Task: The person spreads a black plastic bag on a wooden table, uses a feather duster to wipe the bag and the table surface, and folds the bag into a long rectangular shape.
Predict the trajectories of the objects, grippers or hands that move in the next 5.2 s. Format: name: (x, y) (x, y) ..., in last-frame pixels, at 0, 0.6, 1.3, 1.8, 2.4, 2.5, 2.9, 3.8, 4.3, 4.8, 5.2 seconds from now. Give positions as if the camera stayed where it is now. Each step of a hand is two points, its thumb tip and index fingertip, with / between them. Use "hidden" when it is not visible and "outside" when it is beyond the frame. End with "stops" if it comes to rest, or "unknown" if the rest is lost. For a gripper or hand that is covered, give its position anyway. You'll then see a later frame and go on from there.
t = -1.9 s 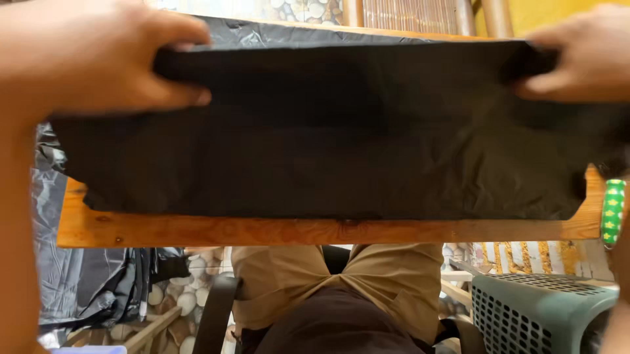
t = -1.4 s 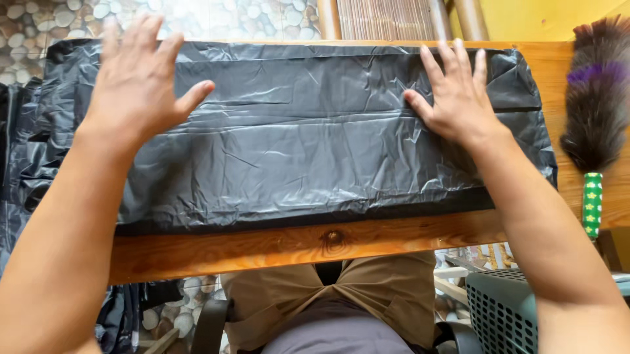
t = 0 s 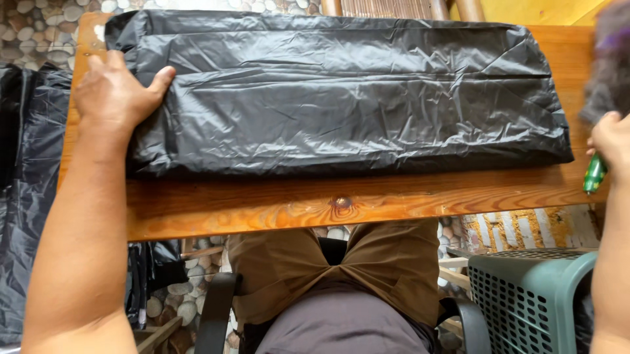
black plastic bag: (340, 96) (329, 98) (324, 93) (328, 96) (319, 96) (320, 95) (328, 94) (326, 100) (333, 97) (331, 107) (334, 108)
feather duster with green handle: (608, 93) (391, 169) (491, 170) (239, 189) (585, 214) (569, 221) (219, 180) (609, 141) (597, 141) stops
left hand: (173, 74)/(117, 69) (171, 131)/(146, 98) (166, 128)/(152, 97) (155, 130)/(146, 96) (157, 127)/(151, 102) (157, 128)/(151, 103) (157, 128)/(149, 105) (150, 103)/(106, 87) (164, 75)/(123, 82) (149, 75)/(138, 77) (137, 78)/(134, 67)
right hand: (623, 106)/(604, 121) (414, 203)/(424, 166) (491, 190)/(504, 170) (300, 245)/(284, 195) (537, 195)/(550, 167) (505, 192)/(516, 167) (300, 231)/(275, 186) (583, 161)/(617, 140) (522, 86)/(528, 97) (528, 88)/(532, 89) (534, 97)/(537, 84)

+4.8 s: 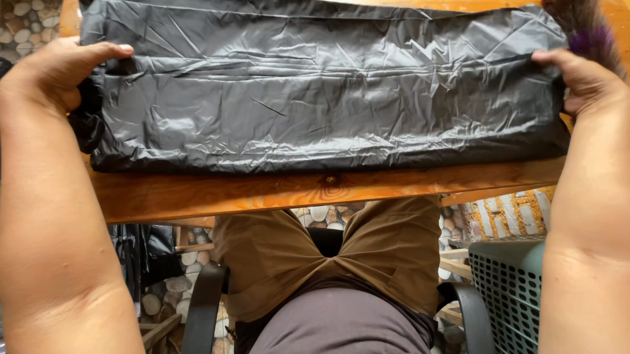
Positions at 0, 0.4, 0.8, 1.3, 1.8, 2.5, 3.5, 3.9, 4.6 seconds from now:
black plastic bag: (325, 87) (328, 88) (319, 23) (332, 84) (333, 86) (335, 83) (305, 87) (300, 84) (334, 75)
feather duster with green handle: (591, 41) (591, 41) (591, 41) (591, 41) (602, 81) (447, 185) (379, 145) outside (341, 153)
left hand: (136, 53)/(125, 57) (124, 57)/(122, 46) outside (123, 103)/(143, 99) (119, 85)/(100, 53) (164, 103)/(133, 62) (250, 85)/(229, 57) (247, 87)/(227, 56) (139, 114)/(113, 92)
right hand: (528, 64)/(532, 64) (534, 73)/(538, 59) (589, 10)/(573, 16) (562, 72)/(550, 48) (573, 118)/(606, 114) (440, 150)/(443, 136) (404, 197)/(402, 162) (526, 163)/(538, 162) (360, 204)/(347, 200)

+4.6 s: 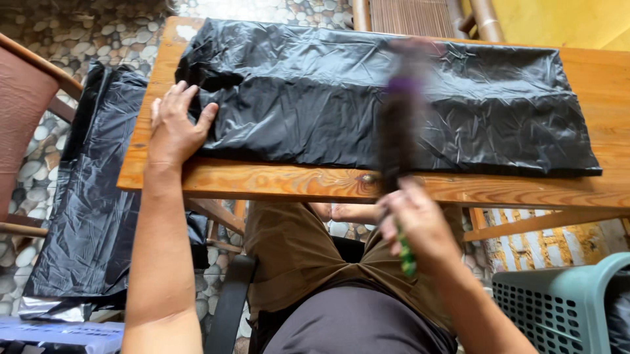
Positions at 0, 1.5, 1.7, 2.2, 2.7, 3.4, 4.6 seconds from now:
black plastic bag: (379, 98) (373, 102) (374, 101) (370, 107) stops
feather duster with green handle: (402, 138) (374, 117) (500, 140) (390, 133) (407, 133) (291, 130) (621, 137)
left hand: (216, 113)/(198, 95) (218, 111)/(182, 87) (220, 115)/(191, 88) (216, 118)/(193, 94) (216, 114)/(193, 95) (221, 119)/(196, 97) (322, 161)/(328, 151)
right hand: (396, 205)/(385, 202) (414, 185)/(417, 167) (519, 180)/(515, 187) (420, 200)/(414, 177) (412, 203)/(411, 181) (347, 207)/(340, 179) (531, 210)/(529, 194)

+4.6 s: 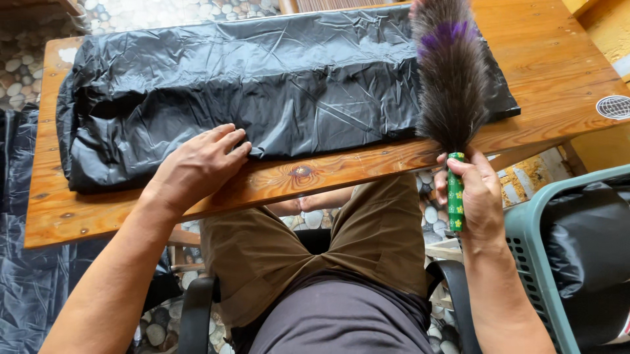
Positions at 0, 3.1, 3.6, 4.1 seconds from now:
feather duster with green handle: (451, 93) (211, 180) (384, 132) (537, 118)
right hand: (452, 166)/(450, 149) (276, 217)/(263, 197) (383, 176)/(371, 174) (523, 150)/(515, 161)

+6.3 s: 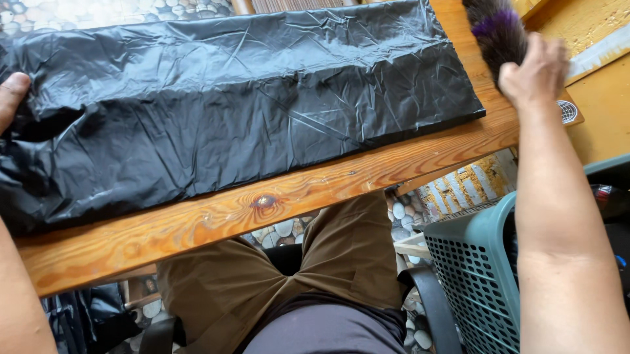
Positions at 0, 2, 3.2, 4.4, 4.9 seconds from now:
black plastic bag: (241, 108) (236, 48) (236, 92) (217, 99) (213, 96)
feather duster with green handle: (502, 44) outside stops
left hand: (30, 64)/(37, 59) outside (84, 121)/(42, 93) (226, 169)/(203, 165) (226, 168)/(204, 164)
right hand: (515, 71)/(533, 40) (482, 31)/(479, 13) (330, 86)/(333, 56) (227, 48)/(249, 42) (250, 52)/(259, 40)

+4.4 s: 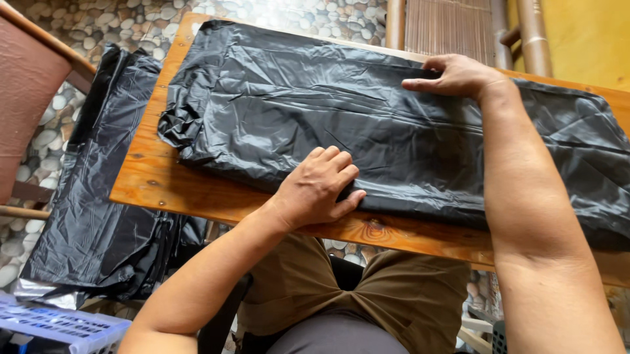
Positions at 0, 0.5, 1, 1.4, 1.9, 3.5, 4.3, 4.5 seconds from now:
black plastic bag: (379, 133) (376, 129) (386, 131) (384, 131) (400, 127) (404, 128) (398, 126) (398, 126)
left hand: (365, 199)/(348, 187) (364, 197)/(347, 186) (362, 201)/(354, 181) (362, 205)/(354, 184) (349, 178)/(335, 150) (252, 77)/(227, 74) (266, 102)/(254, 68) (270, 105)/(256, 72)
right hand: (405, 92)/(422, 89) (423, 101)/(433, 92) (430, 193)/(417, 173) (419, 207)/(407, 182) (454, 111)/(488, 56) (536, 169)/(561, 149) outside outside

